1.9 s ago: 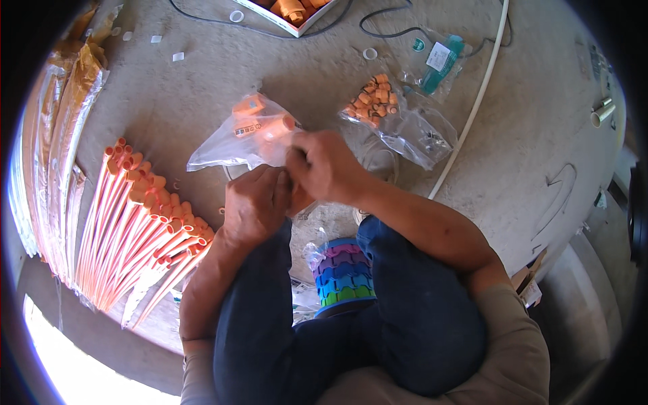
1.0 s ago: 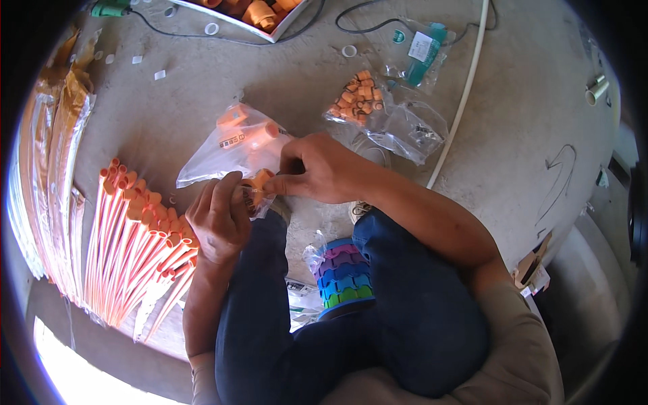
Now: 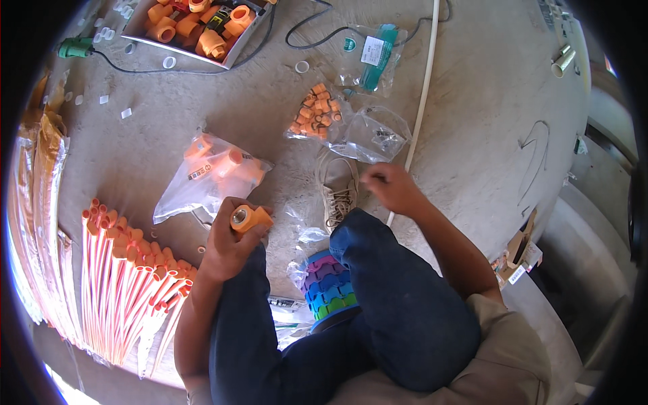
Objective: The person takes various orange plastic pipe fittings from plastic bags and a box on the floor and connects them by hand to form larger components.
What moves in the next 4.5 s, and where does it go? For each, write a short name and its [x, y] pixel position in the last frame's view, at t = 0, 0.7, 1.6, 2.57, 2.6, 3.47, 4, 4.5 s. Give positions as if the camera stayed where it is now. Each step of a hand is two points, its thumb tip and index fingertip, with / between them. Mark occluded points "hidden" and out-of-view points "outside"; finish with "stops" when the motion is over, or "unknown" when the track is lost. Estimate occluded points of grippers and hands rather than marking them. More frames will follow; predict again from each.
orange tee pipe fitting: [250, 219] [252, 220] [241, 212] [242, 208] [243, 209] [239, 211] [242, 212] [236, 217]
clear bag of small orange plugs: [344, 124] [334, 118] [330, 116] [319, 124] stops
left hand: [264, 224]/[252, 205] [263, 227]/[256, 207] [261, 224]/[245, 198] [231, 215]/[234, 183] [231, 215]/[234, 184] [235, 218]/[232, 187] [240, 218]/[231, 188] [243, 221]/[232, 193]
right hand: [367, 178]/[365, 179] [342, 128]/[336, 111] [348, 135]/[348, 128] [261, 211]/[252, 193] [262, 212]/[254, 192] [251, 214]/[254, 194] [251, 208]/[265, 198] [264, 215]/[277, 200]

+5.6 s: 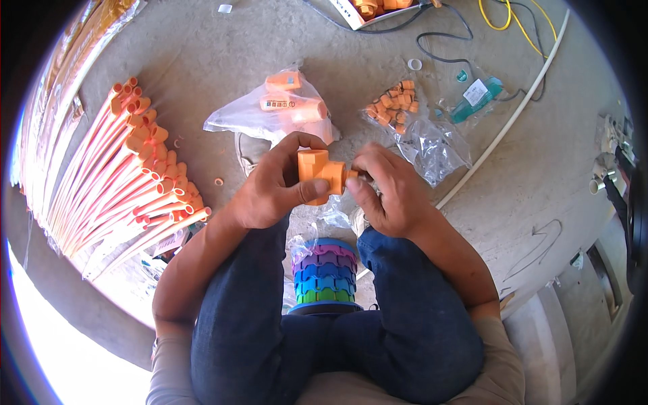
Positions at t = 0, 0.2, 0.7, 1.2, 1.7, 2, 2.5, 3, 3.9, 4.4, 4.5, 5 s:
orange tee pipe fitting: [319, 175] [317, 173] [319, 176] [320, 187] [332, 166] [346, 127] outside outside outside hidden hidden hidden
small orange threaded plug: [351, 176] [350, 173] [350, 176] [344, 190] [358, 170] hidden hidden hidden hidden hidden hidden hidden
clear bag of small orange plugs: [415, 130] [415, 130] [415, 130] [415, 130] [415, 130] [415, 130] [415, 130] [409, 122] [396, 117] [390, 114] [396, 114] [407, 125]
left hand: [328, 180]/[321, 148] [329, 179]/[322, 146] [330, 182]/[323, 152] [319, 175]/[334, 178] [345, 182]/[336, 145] [347, 143]/[338, 93] [291, 208]/[294, 204] [249, 156]/[261, 147] [284, 143]/[285, 135] [279, 148]/[277, 143] stops
right hand: [362, 166]/[366, 170] [359, 167]/[367, 170] [351, 166]/[356, 165] [337, 196]/[357, 179] [359, 161]/[364, 175] [379, 114]/[366, 132] [429, 114]/[423, 125] [432, 155]/[424, 155] [403, 130]/[401, 128] [397, 135]/[397, 131] [401, 135]/[404, 131] [438, 155]/[439, 158]

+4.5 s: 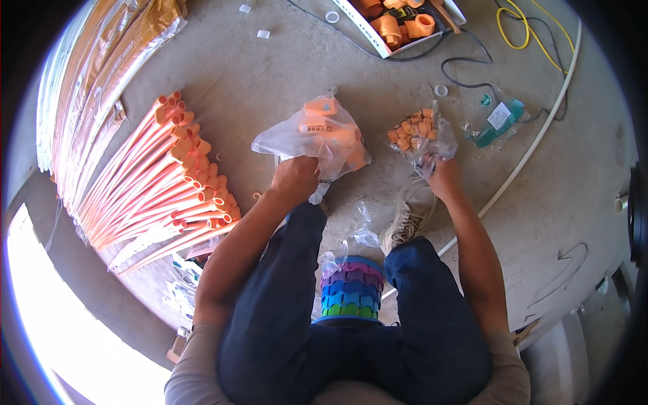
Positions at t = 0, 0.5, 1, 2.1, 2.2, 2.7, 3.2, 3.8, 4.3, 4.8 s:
small orange threaded plug: hidden hidden hidden [493, 241] [513, 270] outside outside outside outside outside
translucent bag of large orange fittings: [315, 139] [313, 139] [322, 132] [306, 157] stops
clear bag of small orange plugs: [423, 138] [433, 149] [431, 161] stops
left hand: [316, 171]/[313, 165] [315, 167]/[314, 163] [333, 145]/[330, 142] [240, 195]/[221, 178] [233, 189]/[213, 169] outside/[405, 402] outside outside outside outside
right hand: [428, 158]/[431, 155] [462, 178]/[463, 181] [455, 171]/[456, 172] [490, 246]/[494, 235] [510, 272]/[519, 264] outside outside outside outside outside

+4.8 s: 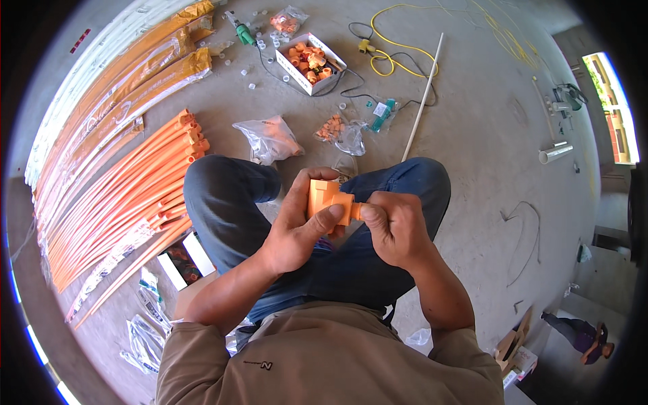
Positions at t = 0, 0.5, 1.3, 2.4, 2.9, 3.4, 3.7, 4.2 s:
orange tee pipe fitting: [328, 206] [323, 207] [322, 211] [321, 224] [321, 226] [307, 146] [314, 68] hidden
small orange threaded plug: [358, 212] [354, 212] [355, 215] [344, 226] [342, 226] hidden hidden hidden
left hand: [340, 202]/[336, 175] [332, 204]/[328, 177] [338, 222]/[326, 185] [325, 205]/[337, 206] [325, 210]/[330, 209] [304, 161]/[278, 117] [236, 184]/[220, 159] [198, 191]/[202, 179]
right hand: [356, 218]/[365, 200] [347, 215]/[359, 200] [358, 206]/[368, 215] [340, 233]/[361, 217] [339, 223]/[348, 232] [325, 129]/[330, 146] [318, 63]/[330, 68] [341, 140]/[350, 135]

